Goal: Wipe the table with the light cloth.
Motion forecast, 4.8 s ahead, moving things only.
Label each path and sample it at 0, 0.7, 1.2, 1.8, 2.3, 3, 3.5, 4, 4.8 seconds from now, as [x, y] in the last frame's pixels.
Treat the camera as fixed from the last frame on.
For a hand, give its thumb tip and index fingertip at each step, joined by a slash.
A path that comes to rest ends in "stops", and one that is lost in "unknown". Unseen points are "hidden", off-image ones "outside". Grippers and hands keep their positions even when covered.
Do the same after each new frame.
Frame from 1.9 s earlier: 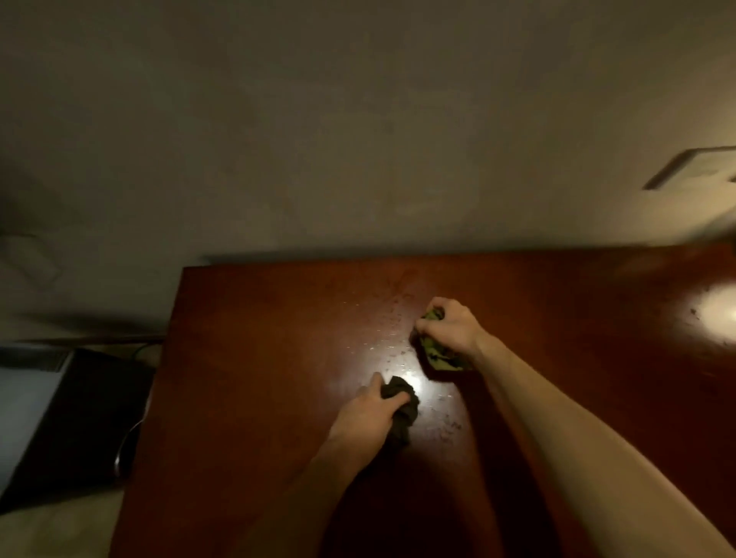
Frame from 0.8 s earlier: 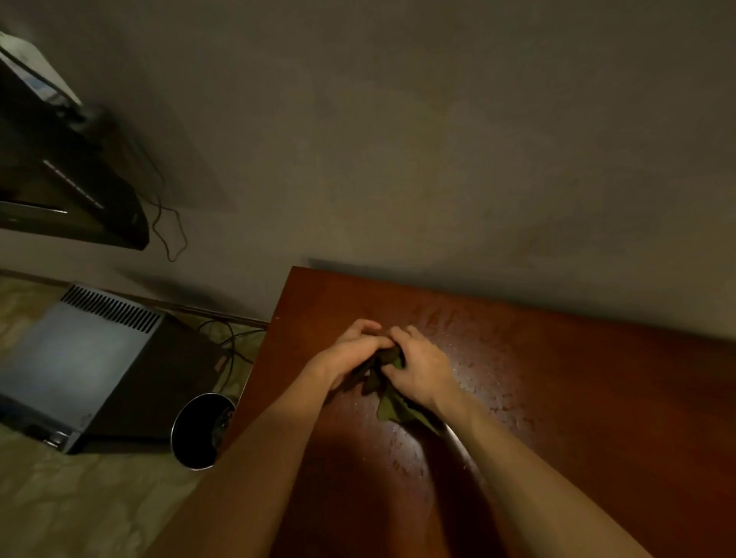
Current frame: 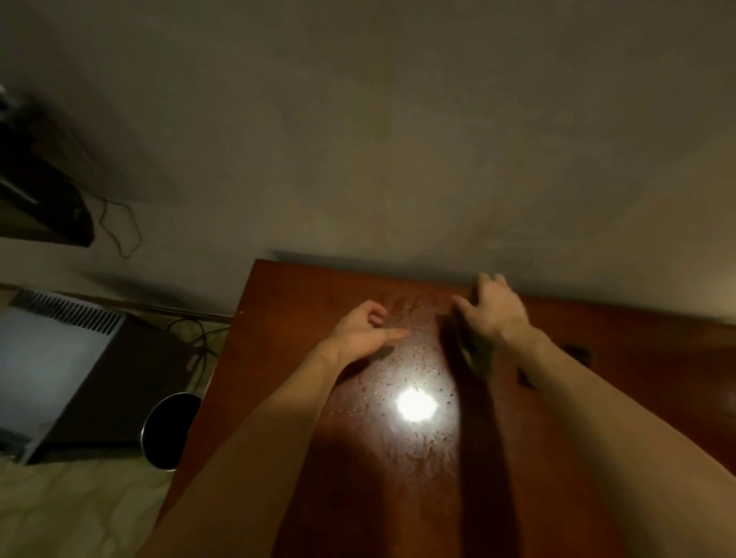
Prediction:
light green cloth: [476, 339] [312, 321] [326, 357] [331, 349] [326, 344] [287, 289] [281, 302] [289, 310] [301, 331]
left hand: [409, 334]/[392, 318] [280, 306]/[283, 335] [262, 347]/[259, 371] [293, 359]/[308, 328] [257, 355]/[244, 331] [253, 352]/[238, 333] [253, 352]/[236, 333] [257, 354]/[242, 333] [254, 355]/[244, 335]
right hand: [457, 298]/[476, 293] [317, 287]/[337, 302] [345, 302]/[362, 310] [326, 352]/[344, 335] [303, 344]/[317, 319] [256, 296]/[280, 283] [258, 313]/[259, 288] [271, 314]/[270, 289] [277, 341]/[288, 312]

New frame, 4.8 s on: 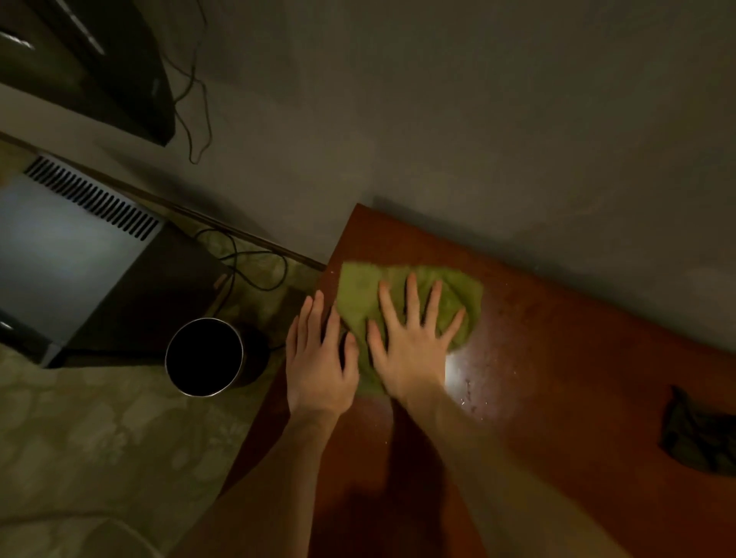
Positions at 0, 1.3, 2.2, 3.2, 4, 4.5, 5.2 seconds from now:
light green cloth: [405, 316] [393, 443] [391, 388] [285, 529] outside outside [424, 544]
left hand: [346, 334]/[331, 303] [352, 334]/[333, 300] [359, 340]/[334, 300] [323, 424]/[334, 370] [344, 523]/[366, 480] [352, 531]/[367, 483] [392, 437]/[398, 396]
right hand: [374, 322]/[389, 286] [356, 433]/[382, 398] [359, 374]/[389, 343] [257, 514]/[284, 473] outside outside/[426, 537] [403, 519]/[442, 495]

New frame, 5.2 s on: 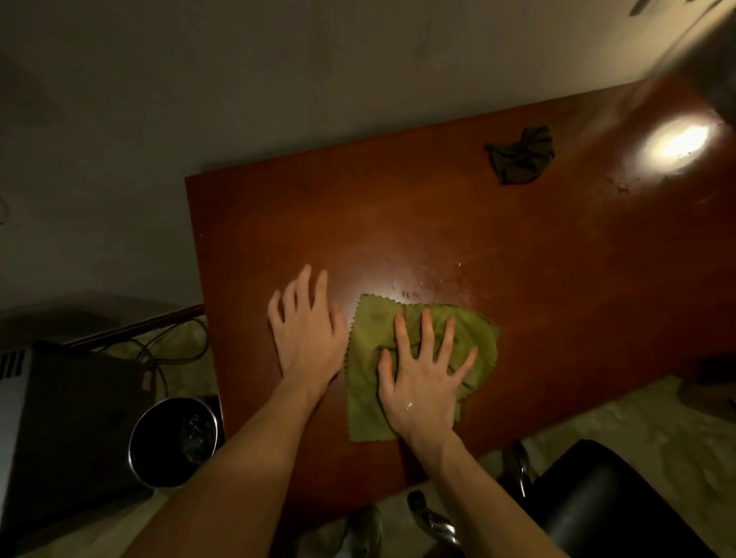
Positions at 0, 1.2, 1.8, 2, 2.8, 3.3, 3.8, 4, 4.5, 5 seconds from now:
light green cloth: [414, 357] [384, 230] [405, 311] [471, 290] [490, 385] [503, 303] [477, 282] [479, 280] [459, 224] [391, 192]
left hand: [334, 306]/[318, 278] [340, 269]/[320, 232] [337, 263]/[319, 232] [338, 263]/[318, 232] [392, 303]/[390, 269] [425, 305]/[404, 273] [425, 305]/[405, 271] [419, 295]/[401, 266] [371, 258]/[353, 227] [368, 260]/[349, 227]
right hand: [387, 353]/[403, 319] [361, 230]/[368, 204] [383, 312]/[387, 278] [451, 287]/[458, 260] [472, 359]/[483, 355] [515, 279]/[519, 268] [458, 269]/[461, 246] [458, 261]/[465, 236] [431, 212]/[443, 185] [364, 180]/[374, 157]

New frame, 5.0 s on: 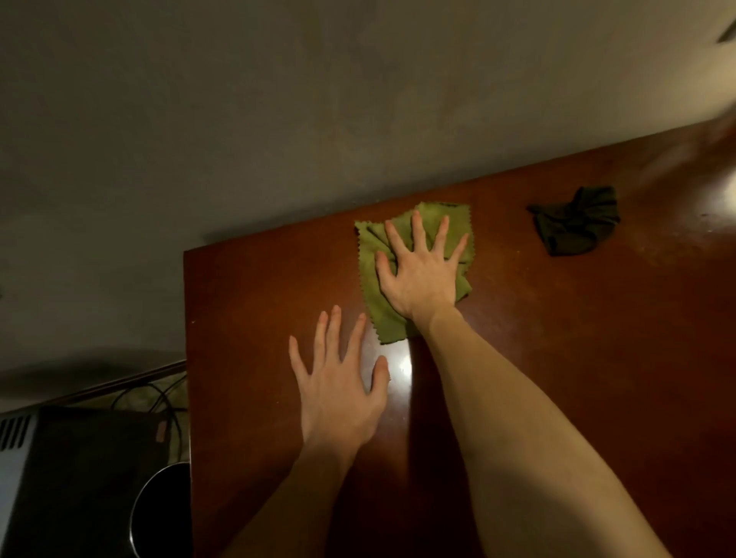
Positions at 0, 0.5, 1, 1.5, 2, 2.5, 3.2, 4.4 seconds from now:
light green cloth: [412, 265] [456, 357] [479, 442] [550, 544] [630, 502] [684, 433] [713, 463] [683, 416]
left hand: [380, 356]/[359, 313] [380, 355]/[356, 312] [381, 357]/[356, 314] [381, 360]/[363, 320] [598, 453]/[591, 395] [636, 439]/[622, 381] [620, 432]/[612, 377] [617, 428]/[609, 373]
right hand: [379, 253]/[393, 222] [427, 339]/[442, 303] [452, 421]/[467, 376] [520, 514]/[541, 459] [618, 482]/[651, 450] [674, 398]/[715, 378] [703, 425]/outside [657, 381]/[669, 345]

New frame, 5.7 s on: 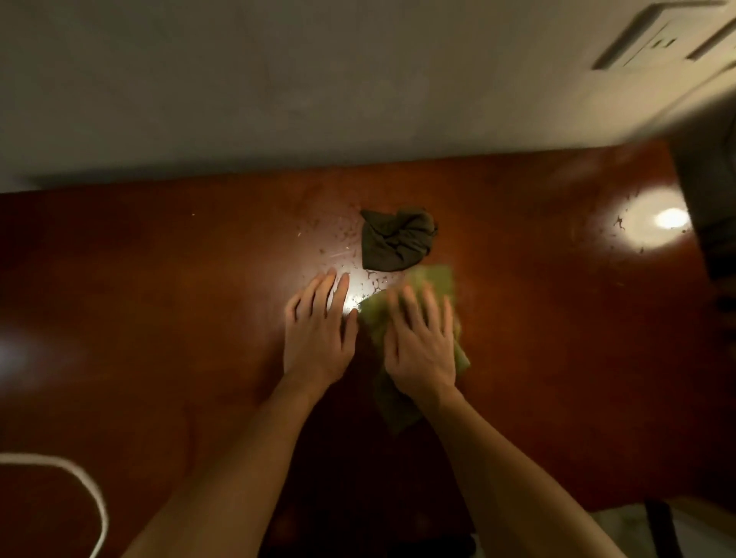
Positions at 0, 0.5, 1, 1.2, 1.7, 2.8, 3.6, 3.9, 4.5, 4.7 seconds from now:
light green cloth: [414, 334] [409, 319] [397, 324] [403, 331] [380, 332] [364, 248] [411, 263] [392, 229] [409, 231] [424, 254]
dark crumpled cloth: [397, 238] [397, 238] [397, 238] [397, 238] [305, 234] [134, 316] stops
left hand: [349, 311]/[338, 278] [350, 313]/[339, 277] [344, 314]/[340, 280] [364, 249]/[348, 227] [300, 247]/[286, 218] [267, 244]/[241, 216] [315, 234]/[284, 217] [316, 235]/[283, 218] [319, 236]/[286, 216] [325, 235]/[294, 213]
right hand: [388, 327]/[392, 289] [394, 300]/[402, 269] [368, 321]/[358, 285] [365, 323]/[356, 291] [352, 337]/[328, 315] [344, 236]/[339, 201] [387, 256]/[372, 226] [368, 217]/[357, 189] [385, 216]/[378, 184] [397, 244]/[386, 212]

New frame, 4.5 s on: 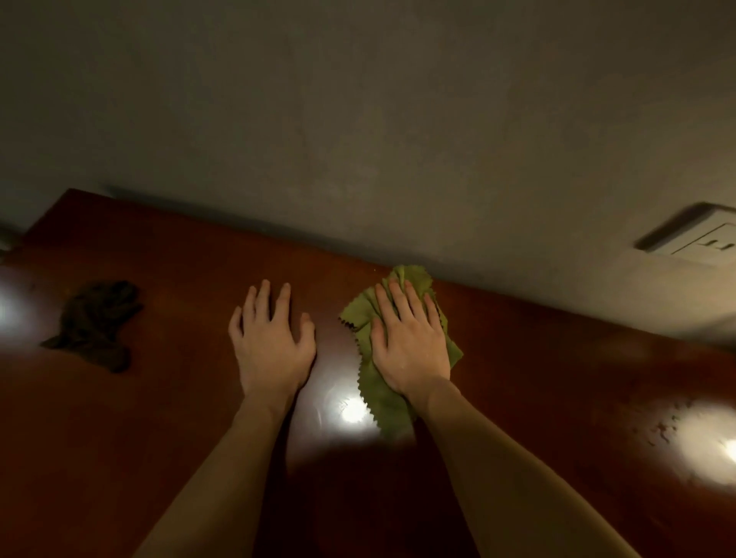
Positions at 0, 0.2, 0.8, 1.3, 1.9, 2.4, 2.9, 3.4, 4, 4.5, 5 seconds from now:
light green cloth: [399, 343] [405, 374] [425, 370] [450, 381] [537, 410] [609, 443] [690, 438] [707, 444] [700, 450] [707, 445] [708, 453]
left hand: [303, 313]/[282, 284] [309, 314]/[291, 284] [305, 313]/[289, 285] [317, 333]/[316, 301] [444, 338]/[432, 307] [445, 341]/[432, 310] [582, 384]/[573, 348] stops
right hand: [377, 318]/[383, 286] [378, 352]/[380, 314] [402, 346]/[407, 310] [435, 358]/[442, 322] [518, 384]/[529, 346] [588, 411]/[602, 374] [681, 404]/[697, 378] [687, 406]/[709, 379] [681, 416]/[702, 388] [685, 408]/[702, 379] [682, 417]/[703, 387]

